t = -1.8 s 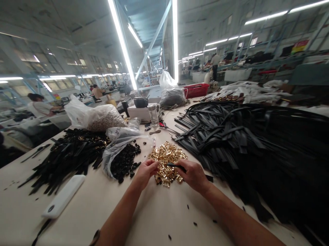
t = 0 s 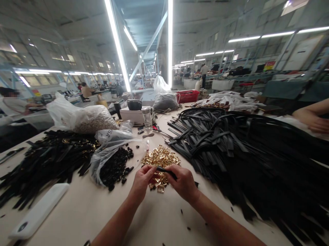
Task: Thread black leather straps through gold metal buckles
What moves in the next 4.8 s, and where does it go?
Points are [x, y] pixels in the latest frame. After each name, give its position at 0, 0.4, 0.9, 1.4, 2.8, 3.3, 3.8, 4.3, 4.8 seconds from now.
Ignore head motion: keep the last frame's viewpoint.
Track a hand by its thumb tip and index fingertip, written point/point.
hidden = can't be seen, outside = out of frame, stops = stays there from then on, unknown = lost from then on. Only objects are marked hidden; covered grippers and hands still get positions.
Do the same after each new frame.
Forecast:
short black leather strap: [170, 173] [166, 173] [168, 173] [163, 176] [169, 178] [171, 175] [169, 176] [161, 174] [162, 175]
gold metal buckle: hidden hidden hidden hidden [155, 174] [161, 172] [158, 173] [161, 175] [162, 177]
left hand: [156, 167]/[155, 171] [160, 171]/[156, 172] [158, 171]/[156, 174] [159, 171]/[155, 174] [157, 169]/[158, 169] [159, 170]/[159, 167] [158, 172]/[157, 169] [161, 173]/[162, 168] [163, 177]/[164, 174]
right hand: [166, 173]/[164, 172] [165, 173]/[167, 176] [165, 174]/[167, 177] [164, 177]/[167, 181] [163, 179]/[162, 177] [165, 175]/[164, 173] [165, 178]/[162, 176] [166, 178]/[164, 184] [163, 179]/[168, 186]

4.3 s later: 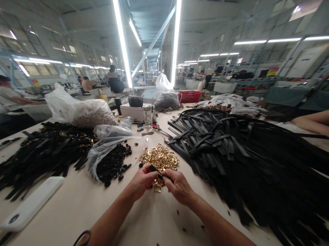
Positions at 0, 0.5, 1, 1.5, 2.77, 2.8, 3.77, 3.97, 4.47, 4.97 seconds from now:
short black leather strap: [159, 174] [160, 175] [162, 176] [159, 174] [159, 172] [159, 172] [160, 181] [160, 176] [160, 164] [164, 156]
right hand: [164, 178]/[162, 184] [161, 178]/[165, 186] [162, 177]/[165, 182] [164, 175]/[166, 181] [164, 175]/[167, 179] [164, 175]/[167, 179] [162, 179]/[167, 179] [164, 172]/[164, 173] [157, 175]/[156, 170] [163, 172]/[159, 168]

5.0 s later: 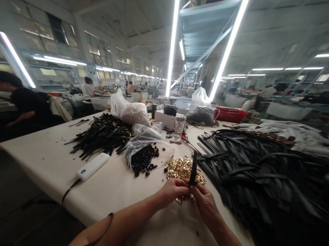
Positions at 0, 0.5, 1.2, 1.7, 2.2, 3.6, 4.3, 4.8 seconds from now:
short black leather strap: [193, 171] [194, 173] [190, 173] [187, 174] [187, 174] [185, 174] [185, 178] [185, 173]
small black keeper loop: hidden hidden [168, 171] [179, 180] [180, 179] [185, 181] [187, 186] [186, 185]
left hand: [191, 190]/[191, 192] [165, 168]/[164, 169] [169, 172]/[169, 173] [181, 181]/[180, 178] [182, 179]/[181, 177] [185, 182]/[185, 180] [188, 189]/[187, 185] [189, 190]/[188, 189]
right hand: [191, 185]/[186, 181] [195, 184]/[192, 188] [192, 185]/[192, 190] [189, 186]/[188, 191] [188, 186]/[187, 191] [186, 189]/[186, 195] [186, 191]/[186, 195] [186, 189]/[183, 190]

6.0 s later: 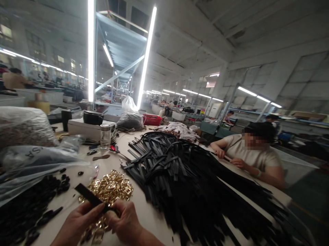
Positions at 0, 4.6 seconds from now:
left hand: [106, 204]/[106, 199] outside

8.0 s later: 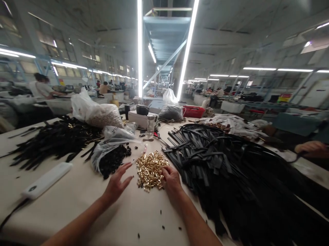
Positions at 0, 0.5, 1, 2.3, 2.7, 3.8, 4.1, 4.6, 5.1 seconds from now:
short black leather strap: hidden hidden hidden [151, 172] [153, 174] [157, 177] [152, 172] [154, 172] [155, 176]
left hand: [131, 176]/[132, 164] [147, 173]/[149, 165] [144, 170]/[147, 165] [138, 158]/[143, 161] [145, 165]/[145, 163] [150, 174]/[151, 173] [148, 169]/[145, 176] [145, 166]/[144, 173] [149, 171]/[148, 178]
right hand: [162, 168]/[160, 170] [163, 170]/[161, 171] [173, 164]/[173, 163] [159, 170]/[159, 177] [154, 176]/[154, 171] [153, 176]/[155, 179] [159, 171]/[156, 167] [153, 174]/[154, 169] [150, 177]/[149, 174]

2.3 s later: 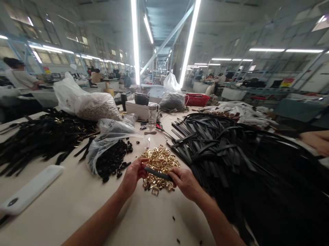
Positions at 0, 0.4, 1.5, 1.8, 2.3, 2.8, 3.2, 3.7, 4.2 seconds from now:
short black leather strap: [159, 175] [163, 178] [168, 182] [162, 175] [164, 176] [166, 181] [167, 182] [166, 183] [175, 173]
left hand: [143, 160]/[148, 161] [152, 167]/[151, 163] [160, 179]/[160, 176] [156, 173]/[153, 180] [152, 169]/[151, 176] [158, 175]/[157, 183] [158, 176]/[156, 183] [157, 175]/[155, 183] [137, 159]/[136, 161]
right hand: [170, 173]/[170, 180] [165, 181]/[163, 173] [163, 180]/[166, 184] [169, 174]/[166, 169] [163, 179]/[164, 172] [160, 183]/[158, 178] [161, 183]/[161, 181] [162, 181]/[164, 185] [170, 172]/[173, 177]

